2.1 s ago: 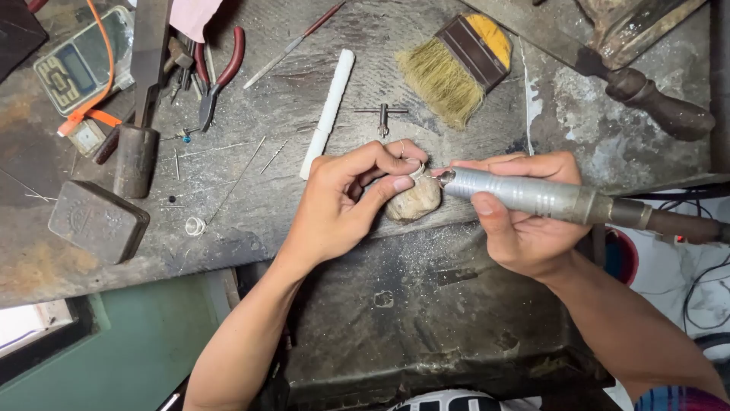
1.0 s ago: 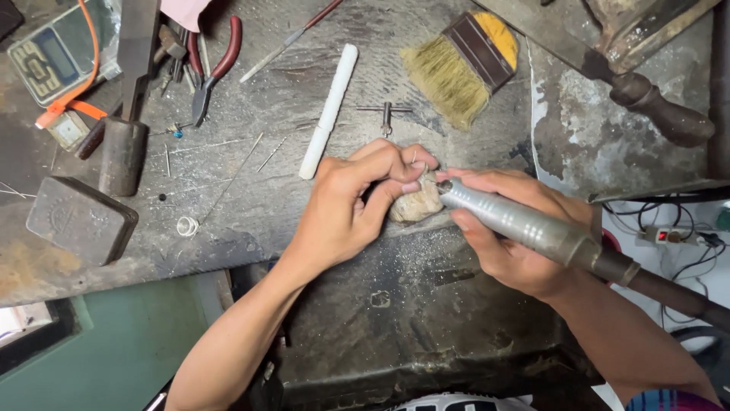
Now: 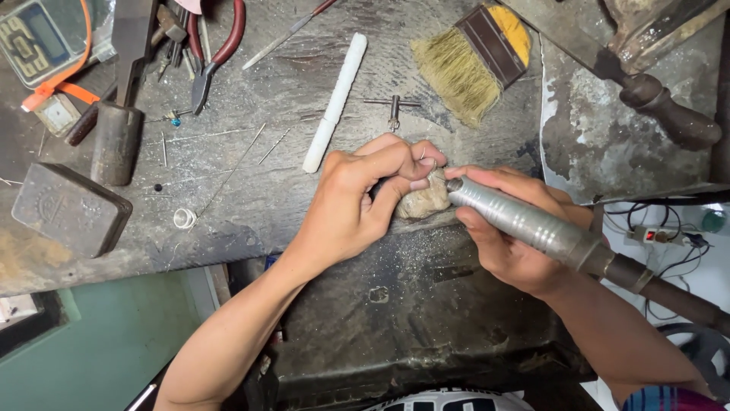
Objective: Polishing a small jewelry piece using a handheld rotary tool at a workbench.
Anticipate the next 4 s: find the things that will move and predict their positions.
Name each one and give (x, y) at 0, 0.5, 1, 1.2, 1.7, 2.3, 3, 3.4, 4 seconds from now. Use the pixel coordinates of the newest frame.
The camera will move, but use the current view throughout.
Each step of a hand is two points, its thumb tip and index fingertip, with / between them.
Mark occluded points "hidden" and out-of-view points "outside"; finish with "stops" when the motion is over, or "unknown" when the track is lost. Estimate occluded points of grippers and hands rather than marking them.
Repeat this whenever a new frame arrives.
left hand: (411, 169)/(417, 184) (408, 171)/(417, 182) (416, 172)/(419, 184) (420, 171)/(415, 187) (423, 178)/(413, 189) (412, 169)/(404, 195) (413, 172)/(414, 189) stops

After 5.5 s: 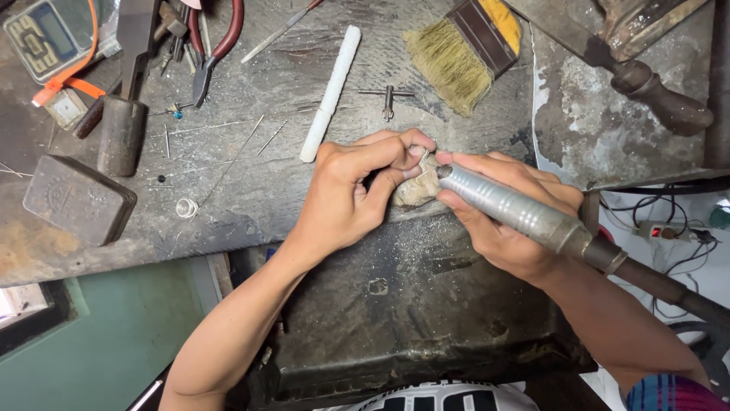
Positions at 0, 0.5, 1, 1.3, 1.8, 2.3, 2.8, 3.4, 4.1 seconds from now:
silver rotary tool handpiece: (519, 211) (518, 211) (519, 215) (539, 228) (535, 212) (527, 206) (550, 170) (459, 67) (475, 89)
silver ring: (419, 154) (418, 154) (418, 152) (417, 151) (413, 149) (416, 153) (415, 150) (359, 124) (359, 134)
yellow and brown bristle brush: (467, 51) (467, 51) (467, 51) (467, 51) (467, 51) (467, 51) (467, 51) (462, 25) (459, 27)
left hand: (405, 159)/(400, 181) (402, 160)/(397, 185) (405, 159)/(394, 182) (414, 159)/(418, 138) (411, 161)/(406, 123) (413, 165)/(419, 134) (412, 162)/(423, 132) (350, 132)/(356, 107) (349, 133)/(363, 113)
right hand: (440, 195)/(455, 156) (437, 196)/(455, 158) (447, 198)/(464, 159) (466, 209)/(481, 173) (464, 193)/(477, 154) (459, 187)/(476, 153) (487, 163)/(503, 131) (392, 71)/(397, 45) (408, 90)/(415, 53)

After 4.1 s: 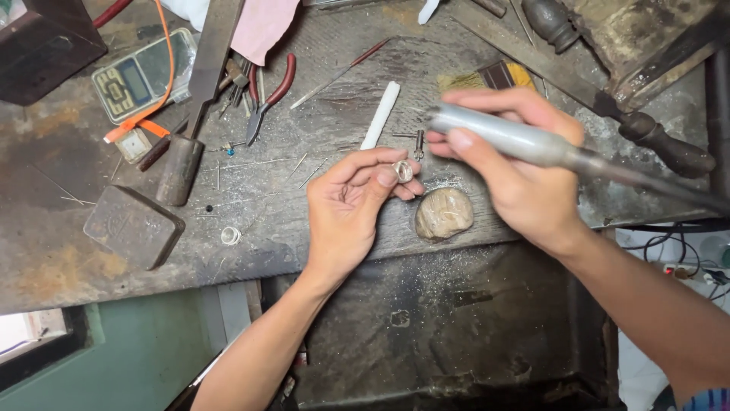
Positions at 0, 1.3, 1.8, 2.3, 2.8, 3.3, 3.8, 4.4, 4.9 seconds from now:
silver rotary tool handpiece: (508, 137) (560, 231) (560, 231) (550, 241) (550, 237) (550, 239) (558, 239) (570, 226) (562, 217)
silver ring: (401, 172) (455, 190) (457, 191) (455, 189) (454, 189) (455, 189) (450, 188) (447, 185) (441, 193)
yellow and brown bristle brush: (485, 85) (489, 103) stops
left hand: (394, 172)/(404, 155) (447, 196)/(457, 177) (449, 197)/(447, 199) (436, 191)/(440, 206) (436, 192)/(439, 207) (437, 192)/(441, 207) (438, 191)/(440, 204) (443, 194)/(434, 165) (444, 199)/(424, 169)
right hand: (449, 137)/(455, 107) (501, 226)/(524, 198) (495, 226)/(521, 197) (478, 227)/(502, 201) (478, 224)/(502, 196) (476, 223)/(502, 197) (482, 227)/(507, 198) (510, 216)/(524, 185) (505, 212)/(523, 182)

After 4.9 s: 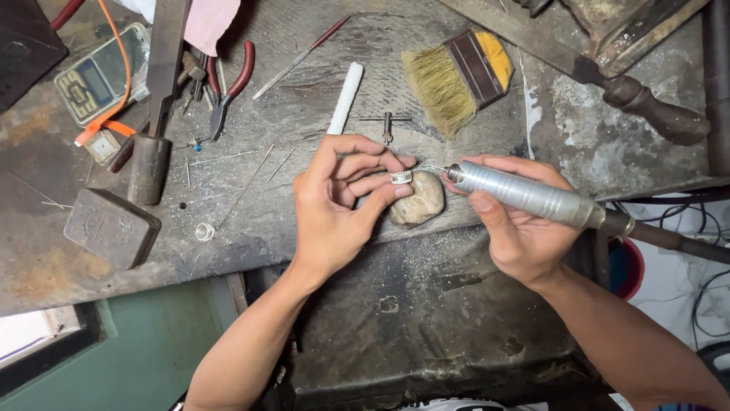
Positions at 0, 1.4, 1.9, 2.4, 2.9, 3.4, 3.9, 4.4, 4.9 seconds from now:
silver rotary tool handpiece: (529, 196) (524, 193) (523, 192) (524, 190) (521, 194) (519, 209) (526, 198) (549, 179) (539, 189)
silver ring: (400, 178) (391, 181) (392, 177) (364, 188) (365, 185) (365, 185) (365, 185) (380, 182) (422, 174)
white wax stick: (340, 118) (340, 118) (340, 118) (340, 118) (336, 119) (410, 167) (320, 115) (317, 123) (317, 123)
left hand: (405, 185)/(380, 154) (416, 198)/(396, 171) (414, 188)/(404, 164) (384, 202)/(369, 172) (338, 142)/(328, 131) (396, 194)/(402, 182) (335, 155)/(325, 132) (388, 190)/(390, 168) (416, 176)/(427, 165)
right hand: (471, 194)/(489, 162) (469, 192)/(479, 163) (468, 193)/(479, 164) (464, 194)/(478, 163) (467, 193)/(478, 162) (465, 208)/(469, 176) (476, 201)/(487, 161) (510, 180)/(527, 150) (484, 190)/(501, 169)

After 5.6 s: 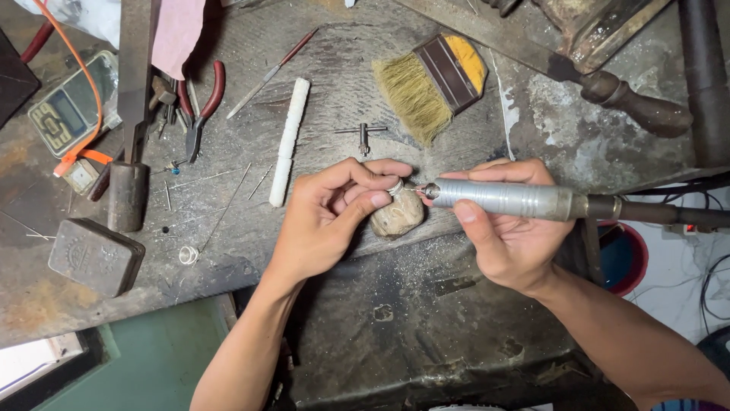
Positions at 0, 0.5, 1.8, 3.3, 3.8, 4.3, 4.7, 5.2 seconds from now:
silver rotary tool handpiece: (510, 200) (505, 205) (494, 203) (500, 210) (500, 204) (498, 207) (492, 210) (501, 225)
left hand: (387, 195)/(381, 200) (388, 192)/(372, 205) (389, 189)/(379, 203) (391, 193)/(374, 208) (387, 192)/(378, 208) (388, 193)/(369, 209) (388, 193)/(367, 209) (384, 197)/(383, 202)
right hand: (458, 204)/(478, 175) (447, 211)/(472, 180) (429, 208)/(440, 174) (437, 213)/(449, 181) (433, 211)/(443, 177) (431, 213)/(440, 178) (428, 214)/(441, 179) (437, 222)/(452, 188)

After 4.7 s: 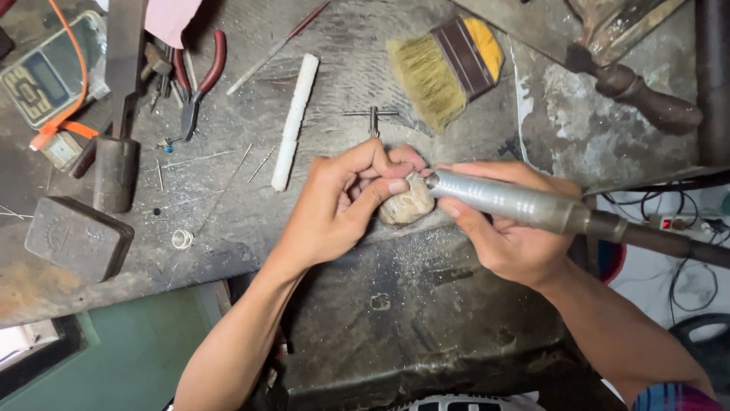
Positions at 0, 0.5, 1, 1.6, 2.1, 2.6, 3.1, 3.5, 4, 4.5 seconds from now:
silver rotary tool handpiece: (511, 202) (520, 217) (517, 216) (517, 215) (527, 231) (536, 220) (533, 211) (531, 212) stops
silver ring: (411, 176) (409, 177) (410, 177) (413, 178) (414, 176) (408, 176) (410, 177) (408, 176) (411, 175) (391, 170)
left hand: (405, 180)/(383, 196) (401, 184)/(399, 189) (409, 184)/(393, 196) (407, 182)/(389, 197) (410, 182)/(396, 193) (408, 187)/(417, 177) (406, 190)/(416, 178) (403, 184)/(413, 174) (406, 185)/(414, 177) (364, 169)/(374, 154)
right hand: (444, 203)/(459, 168) (453, 212)/(470, 178) (453, 211)/(469, 177) (445, 206)/(458, 174) (457, 212)/(473, 183) (470, 206)/(486, 174) (471, 201)/(484, 165) (467, 200)/(481, 160) (469, 205)/(477, 169) (468, 206)/(478, 170)

